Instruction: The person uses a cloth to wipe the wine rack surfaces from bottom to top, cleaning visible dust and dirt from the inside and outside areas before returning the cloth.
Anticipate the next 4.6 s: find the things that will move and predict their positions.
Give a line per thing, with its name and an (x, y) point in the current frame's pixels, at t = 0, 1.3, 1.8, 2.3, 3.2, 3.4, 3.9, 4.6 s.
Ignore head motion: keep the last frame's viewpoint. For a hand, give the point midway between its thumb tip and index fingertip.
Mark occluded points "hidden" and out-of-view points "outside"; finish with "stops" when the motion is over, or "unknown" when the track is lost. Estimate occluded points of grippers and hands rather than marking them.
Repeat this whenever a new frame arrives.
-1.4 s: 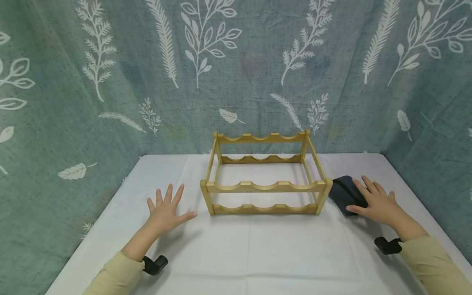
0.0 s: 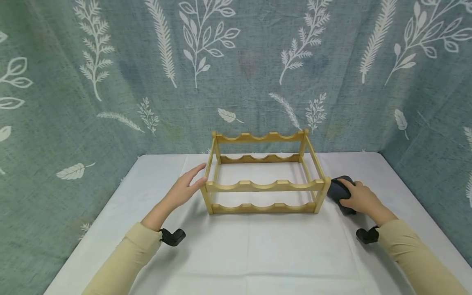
dark blue-gray folded cloth: (342, 194) (335, 175) (254, 219) (222, 218) (234, 219) (243, 219) (278, 217) (324, 224)
right hand: (330, 190) (322, 171) (243, 221) (213, 225) (226, 224) (235, 224) (270, 224) (315, 229)

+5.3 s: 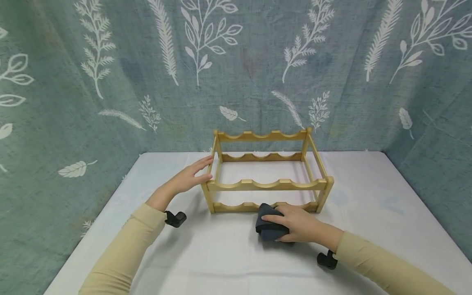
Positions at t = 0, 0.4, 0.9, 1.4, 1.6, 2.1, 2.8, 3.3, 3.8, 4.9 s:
dark blue-gray folded cloth: (272, 224) (232, 229) (240, 225) (282, 223) (298, 223) (329, 225) (341, 203) (331, 223) (337, 212) (279, 203)
right hand: (261, 228) (219, 230) (227, 224) (268, 221) (284, 221) (313, 222) (330, 202) (317, 219) (322, 208) (265, 201)

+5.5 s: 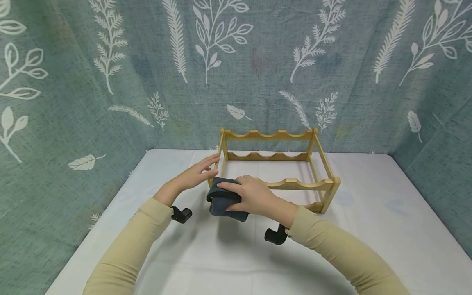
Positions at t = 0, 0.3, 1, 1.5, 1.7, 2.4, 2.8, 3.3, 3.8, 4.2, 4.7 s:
dark blue-gray folded cloth: (226, 199) (234, 197) (304, 201) (338, 203) (327, 204) (228, 202) (215, 212) (217, 214) (216, 209) (224, 217) (265, 221)
right hand: (216, 198) (223, 197) (294, 200) (328, 201) (316, 204) (217, 202) (204, 210) (205, 211) (206, 208) (214, 214) (252, 218)

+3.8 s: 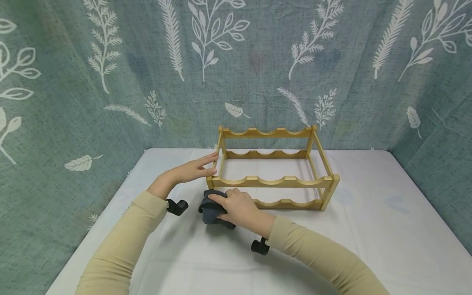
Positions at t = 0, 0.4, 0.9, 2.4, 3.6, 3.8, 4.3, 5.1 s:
dark blue-gray folded cloth: (215, 208) (223, 216) (264, 220) (298, 149) (244, 167) (242, 169) (247, 170) (286, 168)
wooden two-tier wine rack: (271, 169) (271, 169) (270, 168) (276, 174) (280, 178) stops
right hand: (205, 207) (213, 213) (251, 217) (285, 145) (230, 165) (227, 168) (234, 167) (273, 167)

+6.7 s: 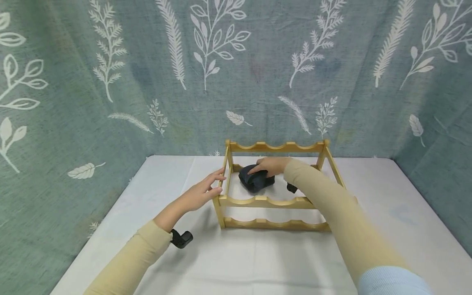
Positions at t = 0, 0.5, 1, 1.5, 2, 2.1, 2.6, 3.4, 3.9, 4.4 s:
dark blue-gray folded cloth: (255, 178) (295, 178) (296, 176) (252, 159) (243, 156) (247, 158) (295, 158) (277, 158) (249, 158) (295, 156)
right hand: (249, 176) (288, 172) (288, 169) (246, 159) (236, 156) (239, 156) (285, 154) (270, 151) (243, 151) (288, 149)

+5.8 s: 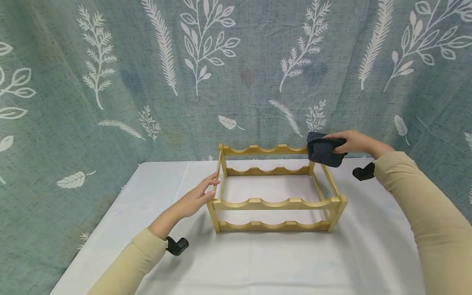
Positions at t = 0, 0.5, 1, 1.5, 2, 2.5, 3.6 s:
dark blue-gray folded cloth: (325, 149) (323, 152) (322, 155) (322, 164) (324, 176) (335, 156) (336, 177)
wooden two-tier wine rack: hidden (274, 189) (272, 188) (266, 187) (265, 189) (265, 192) (270, 194)
right hand: (317, 144) (314, 154) (314, 158) (316, 165) (318, 176) (329, 154) (330, 176)

